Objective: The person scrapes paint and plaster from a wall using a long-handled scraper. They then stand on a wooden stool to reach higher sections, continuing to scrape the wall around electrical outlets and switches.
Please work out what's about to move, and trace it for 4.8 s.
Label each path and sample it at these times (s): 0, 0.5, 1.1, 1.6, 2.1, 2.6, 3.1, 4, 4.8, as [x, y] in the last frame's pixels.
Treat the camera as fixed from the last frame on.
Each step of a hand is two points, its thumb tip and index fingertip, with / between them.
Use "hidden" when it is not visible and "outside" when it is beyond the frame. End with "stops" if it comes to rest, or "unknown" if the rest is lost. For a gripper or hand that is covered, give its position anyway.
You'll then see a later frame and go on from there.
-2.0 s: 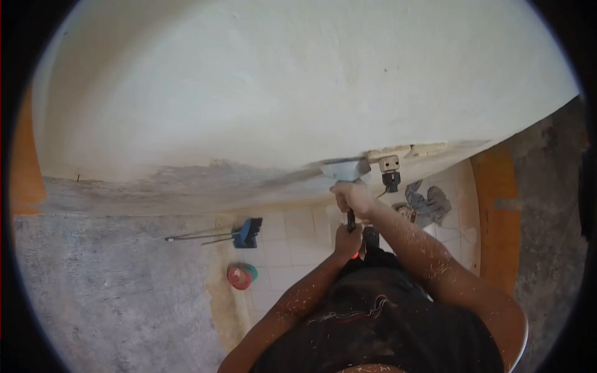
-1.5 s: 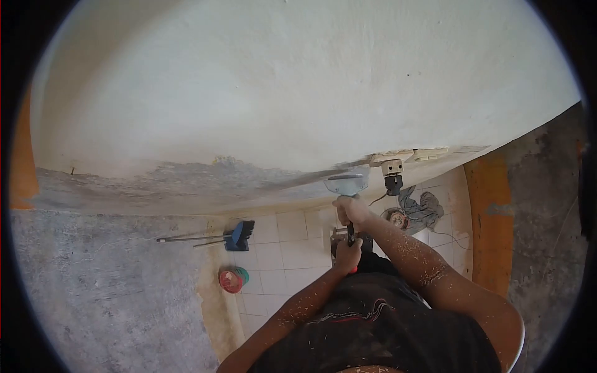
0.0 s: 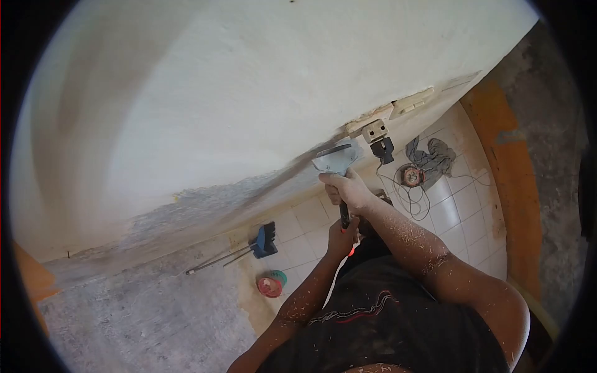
long-handled metal scraper: [338, 164] [325, 163] [325, 163] [324, 162] [325, 162] [329, 160] [328, 160] [325, 163] [334, 156]
left hand: [355, 219]/[354, 228] [339, 217]/[343, 227] [340, 218]/[344, 229] [343, 220]/[346, 232] [344, 221]/[345, 232] [346, 219]/[347, 229] [345, 216]/[347, 226] [349, 212]/[355, 223] [358, 205]/[362, 222]
right hand: [322, 179]/[331, 181] [313, 175]/[325, 179] [314, 177]/[321, 181] [315, 178]/[323, 183] [315, 179]/[324, 185] [316, 178]/[327, 182] [315, 176]/[323, 180] [314, 181]/[320, 188] [323, 175]/[325, 182]

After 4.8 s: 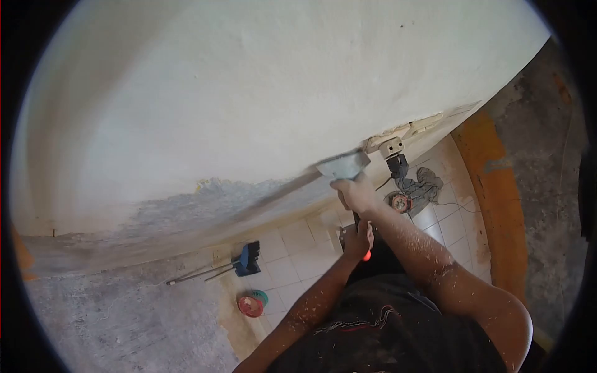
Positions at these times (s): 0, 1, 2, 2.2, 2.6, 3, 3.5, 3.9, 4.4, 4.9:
long-handled metal scraper: [346, 171] [344, 180] [346, 182] [343, 171] [348, 173] [351, 182] [344, 171] stops
left hand: [363, 219]/[366, 236] [364, 222]/[367, 240] [366, 224]/[368, 242] [365, 215]/[367, 235] [370, 217]/[371, 237] [371, 222]/[372, 241] [359, 222]/[363, 235] [354, 228]/[357, 246] [350, 226]/[349, 242] [349, 231]/[350, 247]

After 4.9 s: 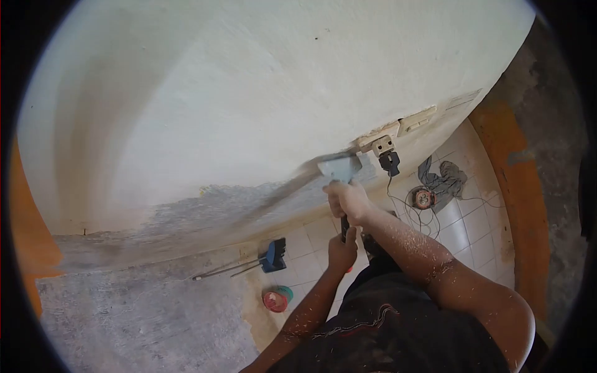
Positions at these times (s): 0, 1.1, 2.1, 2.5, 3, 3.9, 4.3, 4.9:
long-handled metal scraper: [341, 173] [341, 177] [341, 176] [334, 187] [343, 201] [334, 183] [338, 185] [334, 176]
left hand: [352, 229]/[354, 245] [350, 227]/[349, 243] [353, 228]/[355, 244] [361, 225]/[364, 242] [363, 234]/[366, 245] [367, 222]/[372, 233] [372, 223]/[377, 235] [366, 216]/[369, 226]
right hand: [328, 188]/[333, 193] [326, 186]/[336, 192] [326, 188]/[333, 197] [327, 197]/[327, 196] [334, 208]/[337, 207] [322, 200]/[332, 202] [325, 202]/[334, 203] [319, 196]/[328, 199]

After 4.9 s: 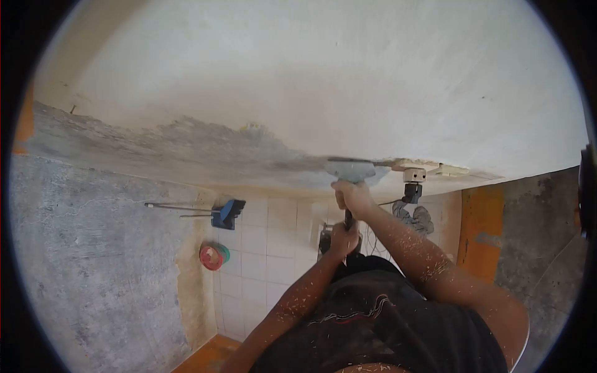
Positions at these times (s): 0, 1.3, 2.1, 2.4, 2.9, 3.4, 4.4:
long-handled metal scraper: [352, 174] [348, 179] [343, 176] [337, 176] [339, 180] [341, 174] [344, 174]
left hand: [357, 223]/[354, 232] [352, 227]/[350, 240] [353, 226]/[352, 240] [352, 238]/[352, 228] [357, 233]/[360, 237] [354, 233]/[355, 236] [362, 230]/[362, 242]

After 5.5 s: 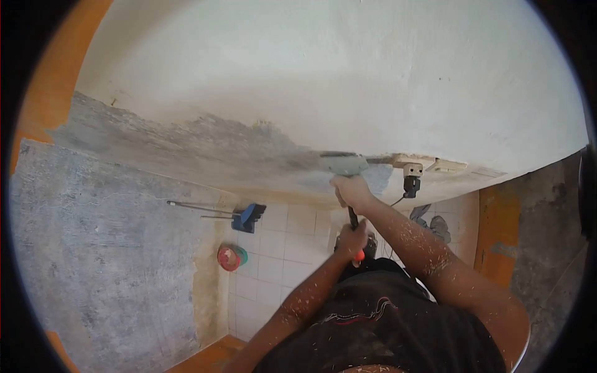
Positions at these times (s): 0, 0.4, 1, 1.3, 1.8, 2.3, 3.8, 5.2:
long-handled metal scraper: [345, 168] [338, 173] [343, 185] [340, 182] [336, 173] [335, 170] [346, 181] [349, 180]
left hand: [366, 226]/[364, 235] [364, 225]/[364, 235] [364, 231]/[363, 241] [358, 229]/[357, 240] [351, 224]/[347, 237] [344, 224]/[342, 237] [347, 229]/[344, 240] [360, 230]/[356, 243]
right hand: [335, 184]/[339, 189] [331, 189]/[332, 191] [332, 190]/[334, 194] [328, 189]/[329, 192] [323, 186]/[325, 192] [317, 183]/[323, 188] [327, 189]/[332, 195] [331, 187]/[336, 195]

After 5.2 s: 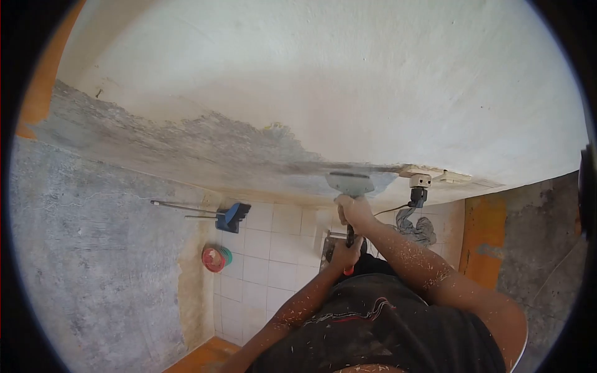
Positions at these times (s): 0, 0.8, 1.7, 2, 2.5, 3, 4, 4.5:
long-handled metal scraper: [352, 186] [347, 182] [371, 192] [374, 185] [375, 184] [379, 185] stops
left hand: [360, 237]/[356, 250] [352, 233]/[348, 248] [366, 235]/[362, 244] [365, 231]/[358, 241] [365, 231]/[358, 240] [366, 225]/[360, 238] [364, 230]/[358, 241] [362, 230]/[356, 240]
right hand: [337, 195]/[342, 203] [330, 192]/[338, 199] [360, 199]/[367, 207] [364, 194]/[373, 201] [364, 193]/[371, 200] [366, 192]/[375, 198] stops

